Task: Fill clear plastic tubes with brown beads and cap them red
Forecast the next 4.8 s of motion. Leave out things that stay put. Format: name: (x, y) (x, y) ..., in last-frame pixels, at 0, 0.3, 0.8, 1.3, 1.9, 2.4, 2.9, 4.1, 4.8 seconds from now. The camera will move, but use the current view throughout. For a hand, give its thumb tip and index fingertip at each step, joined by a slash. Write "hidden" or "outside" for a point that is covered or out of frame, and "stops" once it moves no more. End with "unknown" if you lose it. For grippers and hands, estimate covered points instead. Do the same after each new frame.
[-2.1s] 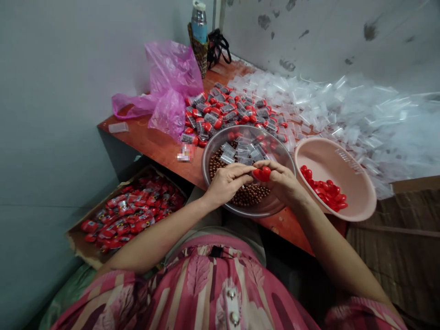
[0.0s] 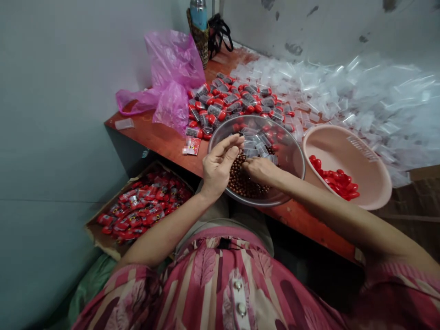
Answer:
clear plastic tube: hidden (231, 165) (253, 157) (263, 165) (256, 161) (259, 163) (259, 161) (255, 160) (254, 162)
red plastic cap: hidden hidden hidden hidden hidden hidden (268, 149) (260, 156) (256, 158)
left hand: (238, 148)/(239, 136) (227, 145)/(228, 133) (250, 160)/(256, 152) (258, 168)/(262, 161) (259, 167)/(258, 161) (262, 164)/(260, 157) (263, 157)/(263, 152) (256, 163)/(260, 158) (254, 161)/(260, 157)
right hand: (249, 170)/(245, 174) (235, 171)/(233, 166) (256, 166)/(255, 151) (266, 170)/(259, 164) (323, 161)/(318, 150) unknown

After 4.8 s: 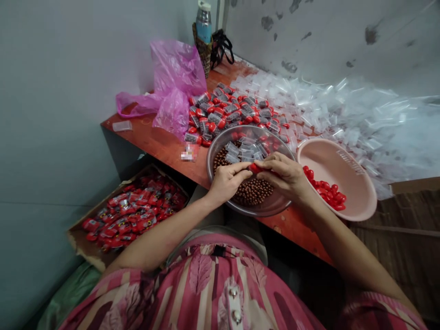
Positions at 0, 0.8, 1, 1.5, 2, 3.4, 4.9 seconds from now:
clear plastic tube: (252, 172) (257, 175) (254, 176) (255, 129) hidden hidden hidden
red plastic cap: (254, 168) (261, 169) (256, 170) (260, 120) hidden hidden hidden
clear plastic tube: hidden hidden hidden hidden (250, 154) (256, 165) (253, 171)
left hand: (252, 171)/(258, 167) (253, 173)/(260, 165) (254, 172)/(262, 167) (245, 161)/(244, 147) (240, 157)/(242, 148) (257, 173)/(254, 164) (260, 168)/(252, 166)
right hand: (258, 175)/(255, 166) (265, 172)/(252, 167) (261, 172)/(255, 169) (262, 113)/(250, 117) (259, 163)/(256, 159) (257, 175)/(255, 157) unknown

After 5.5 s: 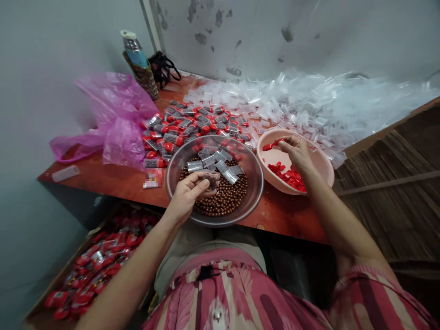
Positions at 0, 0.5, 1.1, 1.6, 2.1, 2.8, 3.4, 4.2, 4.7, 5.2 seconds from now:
clear plastic tube: (210, 182) (194, 177) (199, 178) (201, 178) (209, 178) (209, 187) (206, 178) (212, 178) (207, 186) (204, 181)
red plastic cap: (269, 146) (215, 171) (209, 170) (213, 175) (223, 168) (214, 184) (217, 178) (220, 170) (211, 183) (205, 170)
left hand: (212, 180)/(212, 177) (197, 176)/(197, 172) (198, 178)/(200, 173) (199, 177)/(202, 172) (210, 183)/(214, 176) (211, 191)/(215, 183) (207, 185)/(205, 169) (212, 183)/(215, 174) (210, 188)/(215, 179) (203, 179)/(207, 169)
right hand: (278, 143)/(279, 143) (222, 174)/(225, 166) (209, 178)/(210, 164) (214, 181)/(209, 173) (222, 174)/(220, 158) (220, 188)/(209, 182) (217, 185)/(219, 181) (220, 176)/(215, 167) (219, 187)/(201, 178) (211, 177)/(206, 154)

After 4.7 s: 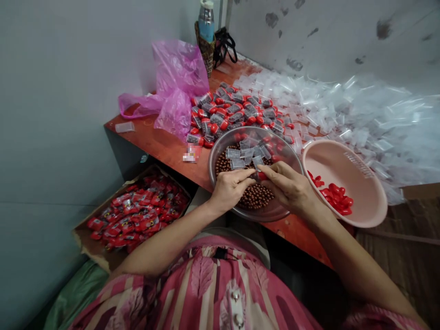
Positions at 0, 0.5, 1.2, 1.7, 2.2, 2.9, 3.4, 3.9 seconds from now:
clear plastic tube: (254, 176) (252, 170) (259, 179) (256, 127) hidden hidden hidden hidden
red plastic cap: (261, 175) (260, 161) (262, 174) (264, 119) hidden hidden hidden hidden
clear plastic tube: hidden hidden hidden hidden (258, 156) (263, 167) (259, 178) (238, 182)
left hand: (254, 180)/(261, 172) (254, 168)/(257, 160) (254, 179)/(262, 171) (249, 165)/(245, 148) (247, 161)/(247, 151) (260, 172)/(258, 173) (247, 161)/(246, 152) (236, 156)/(237, 148)
right hand: (266, 181)/(254, 167) (267, 169)/(265, 145) (262, 173)/(251, 174) (269, 108)/(247, 120) (257, 166)/(262, 159) (266, 165)/(261, 164) (263, 174)/(259, 174) (237, 192)/(234, 184)

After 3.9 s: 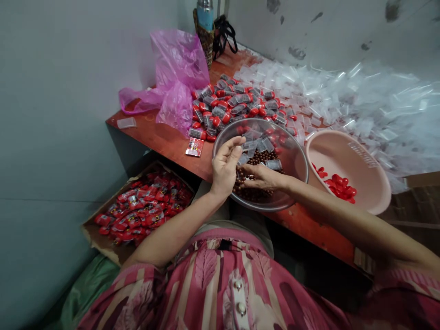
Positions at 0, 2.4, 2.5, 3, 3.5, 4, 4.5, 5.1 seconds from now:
clear plastic tube: (242, 174) (261, 163) (261, 162) (259, 162) (259, 160) (267, 167) (261, 171) (261, 161)
red plastic cap: hidden hidden hidden hidden (307, 156) (280, 159) (268, 171) (269, 155)
left hand: (241, 147)/(241, 139) (266, 165)/(260, 158) (266, 165)/(261, 158) (264, 161)/(258, 156) (242, 138)/(260, 155) (264, 171)/(267, 164) (260, 175)/(268, 170) (262, 162)/(265, 152)

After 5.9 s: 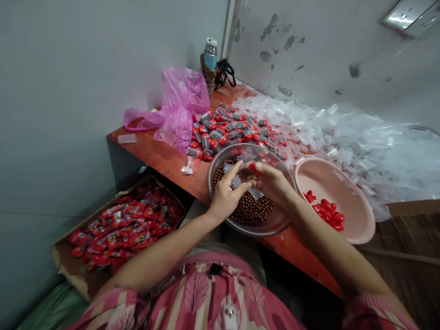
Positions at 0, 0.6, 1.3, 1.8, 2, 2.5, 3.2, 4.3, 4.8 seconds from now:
clear plastic tube: hidden (243, 160) (254, 183) (249, 184) (248, 185) (244, 186) (256, 191) (250, 187) (253, 188)
red plastic cap: hidden hidden hidden hidden hidden hidden hidden (314, 188) (316, 172)
left hand: (249, 183)/(246, 163) (240, 174)/(241, 166) (251, 179)/(249, 177) (240, 173)/(240, 167) (234, 172)/(238, 169) (242, 177)/(240, 165) (254, 194)/(255, 184) (253, 188)/(248, 180) (257, 190)/(254, 182)
right hand: (254, 165)/(249, 165) (251, 171)/(243, 168) (256, 195)/(254, 171) (251, 196)/(247, 195) (234, 196)/(232, 197) (248, 197)/(240, 177) (259, 201)/(261, 191) (316, 197)/(316, 197) (313, 184)/(312, 177)

